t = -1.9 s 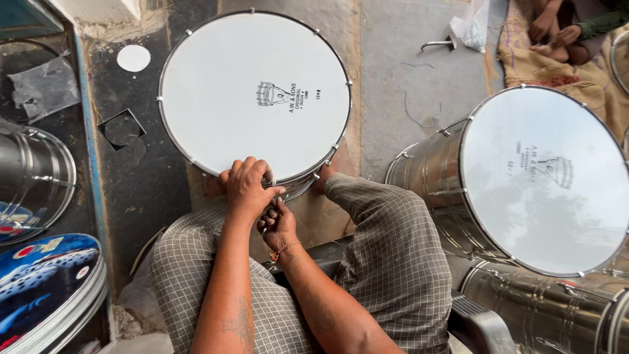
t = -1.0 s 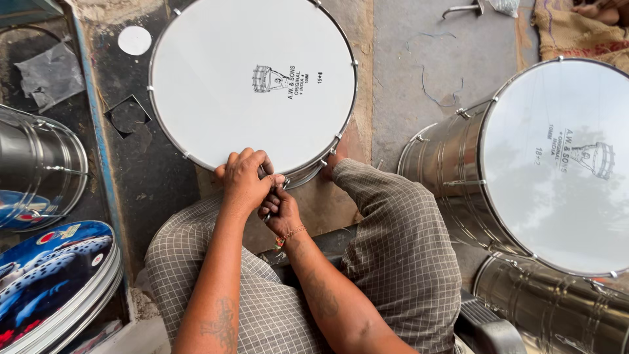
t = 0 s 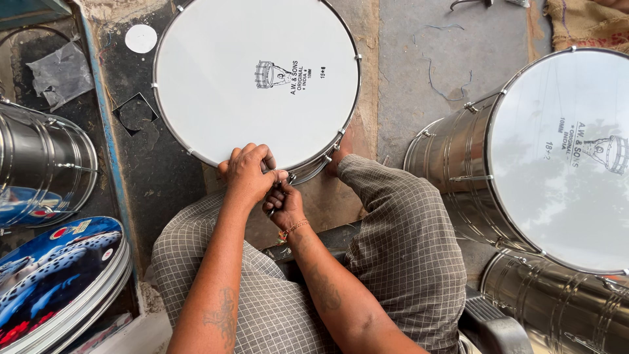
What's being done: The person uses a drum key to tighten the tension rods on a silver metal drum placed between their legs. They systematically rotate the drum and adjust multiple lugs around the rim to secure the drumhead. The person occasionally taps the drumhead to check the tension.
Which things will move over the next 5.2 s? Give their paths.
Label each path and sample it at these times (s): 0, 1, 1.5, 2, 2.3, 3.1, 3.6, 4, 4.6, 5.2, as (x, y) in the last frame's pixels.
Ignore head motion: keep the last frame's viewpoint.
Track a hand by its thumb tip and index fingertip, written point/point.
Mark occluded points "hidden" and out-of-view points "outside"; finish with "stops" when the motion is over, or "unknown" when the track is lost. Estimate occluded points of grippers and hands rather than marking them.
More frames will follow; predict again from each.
small steel wrench: (274, 203) (278, 190) (319, 170) (309, 175) (303, 177) (283, 190) (278, 199) (297, 183) stops
right hand: (283, 177)/(281, 185) (263, 191)/(261, 187) (307, 183)/(309, 186) (258, 185)/(258, 179) (293, 189)/(290, 192) (280, 187)/(277, 189) (270, 205)/(268, 203) (292, 186)/(291, 191) (262, 194)/(258, 191) (305, 196)/(303, 191)

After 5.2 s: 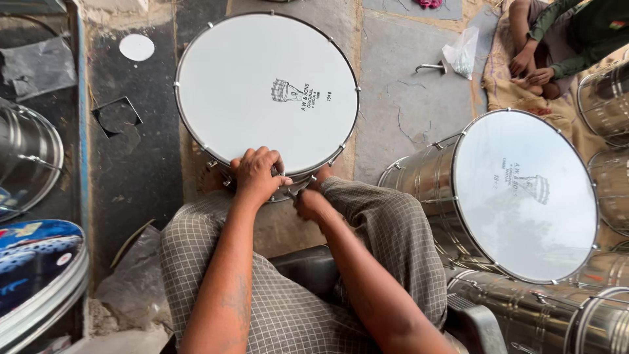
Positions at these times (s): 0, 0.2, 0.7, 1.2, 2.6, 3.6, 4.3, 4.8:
small steel wrench: (292, 196) (278, 210) (277, 203) (268, 207) (268, 208) (291, 206) (298, 213) (304, 217)
left hand: (292, 184)/(278, 171) (292, 183)/(278, 172) (291, 182)/(277, 170) (290, 185)/(278, 172) (291, 183)/(277, 170) (291, 184)/(278, 173) (291, 184)/(277, 170) (299, 169)/(278, 129)
right hand: (294, 207)/(292, 204) (271, 214)/(268, 214) (275, 209)/(275, 209) (257, 214)/(256, 209) (258, 212)/(256, 207) (288, 212)/(287, 214) (266, 198)/(267, 201) (310, 223)/(314, 223)

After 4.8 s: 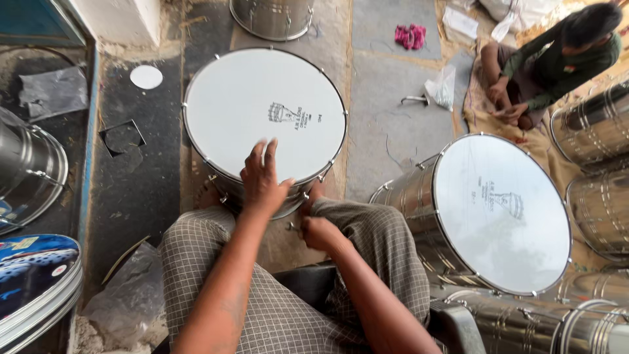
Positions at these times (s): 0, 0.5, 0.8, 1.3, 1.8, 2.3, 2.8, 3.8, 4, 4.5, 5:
silver metal drum with white head: (265, 125) (265, 125) (265, 125) (265, 125) (259, 120) (307, 105) (306, 95) (280, 122) (281, 128) (281, 98) (287, 83)
small steel wrench: (297, 229) (305, 230) (302, 230) (325, 195) (248, 173) (342, 89) (366, 62) (262, 160) (328, 139) (355, 133) (347, 126)
left hand: (293, 179)/(275, 142) (299, 174)/(272, 139) (307, 194)/(295, 146) (294, 195)/(272, 146) (208, 153)/(199, 158) (231, 98)/(216, 101) (198, 162)/(210, 172) (236, 122)/(219, 113) (228, 126)/(213, 119) (231, 76)/(226, 68) (259, 73)/(256, 38)
right hand: (303, 234)/(306, 235) (311, 238)/(309, 241) (304, 237)/(303, 239) (319, 200)/(329, 193) (256, 186)/(259, 177) (332, 90)/(339, 83) (354, 57)/(362, 52) (262, 168)/(264, 152) (317, 141)/(323, 135) (344, 142)/(366, 133) (336, 134)/(354, 128)

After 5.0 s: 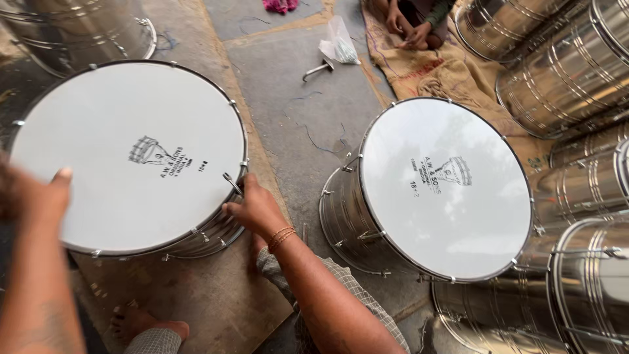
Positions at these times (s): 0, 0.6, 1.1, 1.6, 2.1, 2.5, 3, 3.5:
silver metal drum with white head: (133, 162) (140, 165) (152, 175) stops
small steel wrench: (234, 186) (237, 177) (269, 185) (333, 346) outside outside outside outside
left hand: (72, 185)/(30, 145) (185, 195)/(157, 167) (209, 320)/(184, 299) (333, 334)/(343, 307) outside outside outside outside
right hand: (225, 206)/(245, 181) (226, 193)/(241, 184) (266, 195)/(273, 190) outside/(351, 337) (462, 281)/(503, 248) (434, 281)/(469, 249) (421, 279)/(454, 243) (257, 264)/(244, 237)

